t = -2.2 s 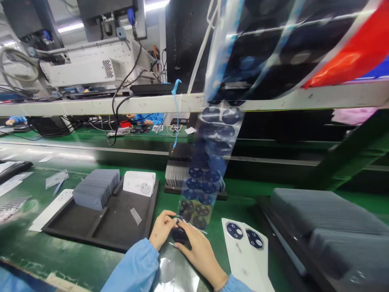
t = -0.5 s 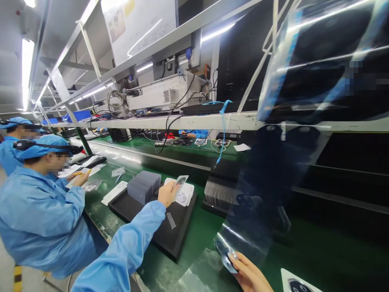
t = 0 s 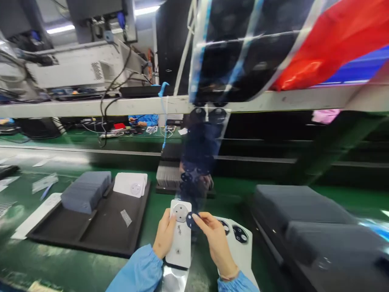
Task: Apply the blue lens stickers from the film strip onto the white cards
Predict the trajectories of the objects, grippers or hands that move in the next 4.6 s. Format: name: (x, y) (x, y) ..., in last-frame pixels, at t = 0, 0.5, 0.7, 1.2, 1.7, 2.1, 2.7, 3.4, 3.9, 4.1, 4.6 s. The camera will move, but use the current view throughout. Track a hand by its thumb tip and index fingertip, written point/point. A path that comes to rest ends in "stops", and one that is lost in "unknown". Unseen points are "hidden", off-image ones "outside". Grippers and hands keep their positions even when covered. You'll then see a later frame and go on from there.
white phone-shaped card: (179, 234) (183, 242) (183, 242) (182, 243) (182, 244) (183, 244) (182, 243) (183, 246) (228, 244) (227, 248) (236, 249)
round blue lens sticker: (191, 220) (186, 223) (186, 225) (186, 225) (186, 225) (186, 225) (187, 225) (184, 223) (220, 219) (223, 226) (224, 226)
left hand: (176, 212)/(179, 214) (178, 219)/(184, 218) (179, 222)/(185, 219) (179, 223)/(186, 221) (179, 223)/(186, 220) (179, 224)/(186, 221) (181, 222)/(185, 222) (181, 221)/(182, 219) (166, 211)/(169, 203) (141, 193)/(142, 178) (135, 191)/(136, 179)
right hand: (193, 215)/(196, 216) (187, 217)/(190, 220) (186, 218)/(188, 220) (185, 219)/(188, 220) (186, 220)/(189, 219) (186, 220)/(189, 219) (186, 220)/(187, 220) (187, 218)/(186, 211) (218, 211)/(217, 210) (225, 212)/(231, 205) (180, 233)/(183, 208)

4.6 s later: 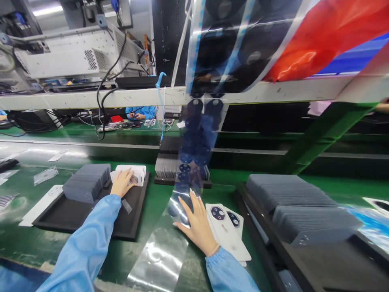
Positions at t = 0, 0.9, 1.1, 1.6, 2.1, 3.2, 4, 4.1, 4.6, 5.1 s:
white phone-shaped card: (130, 176) (145, 184) (164, 205) (176, 218) (188, 224) (186, 225) (184, 224) (187, 230) (180, 221) (234, 235)
round blue lens sticker: (185, 217) (184, 215) (182, 212) (187, 213) (186, 211) (186, 214) (183, 212) (188, 216) (180, 208) (197, 210)
left hand: (134, 182)/(135, 171) (137, 176)/(137, 177) (160, 188)/(158, 192) (173, 201)/(171, 205) (181, 209)/(182, 207) (181, 209)/(183, 208) (186, 213)/(178, 211) (189, 216)/(180, 213) (175, 201)/(173, 205) (148, 186)/(146, 171)
right hand: (177, 220)/(180, 197) (180, 217)/(181, 210) (181, 217)/(182, 216) (188, 209)/(191, 210) (188, 207)/(191, 210) (187, 209)/(191, 213) (184, 210)/(199, 195) (184, 209)/(190, 201) (189, 210)/(189, 206) (197, 207)/(199, 194)

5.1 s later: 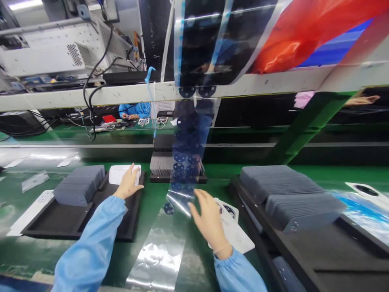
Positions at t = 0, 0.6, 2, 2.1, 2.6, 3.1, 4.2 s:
clear film strip with blue stickers: (186, 168) (185, 169) (187, 169) (188, 169) (186, 168) (186, 159) (186, 159)
white phone-shaped card: (124, 174) (124, 176) (124, 177) (124, 177) (151, 192) (179, 213) (179, 214)
round blue lens sticker: (193, 207) (215, 208) stops
round blue lens sticker: (170, 208) (171, 209) (177, 211) (178, 211) (180, 204) (180, 199) (178, 201)
left hand: (143, 186)/(140, 171) (130, 184)/(130, 171) (128, 183)/(127, 176) (127, 183)/(125, 178) (147, 180)/(142, 182) (174, 201)/(170, 198) (176, 204)/(174, 201)
right hand: (193, 203)/(194, 190) (169, 212)/(169, 201) (174, 214)/(175, 214) (173, 214)/(177, 215) (181, 200)/(184, 203) (183, 199)/(186, 200) (180, 202)/(185, 203)

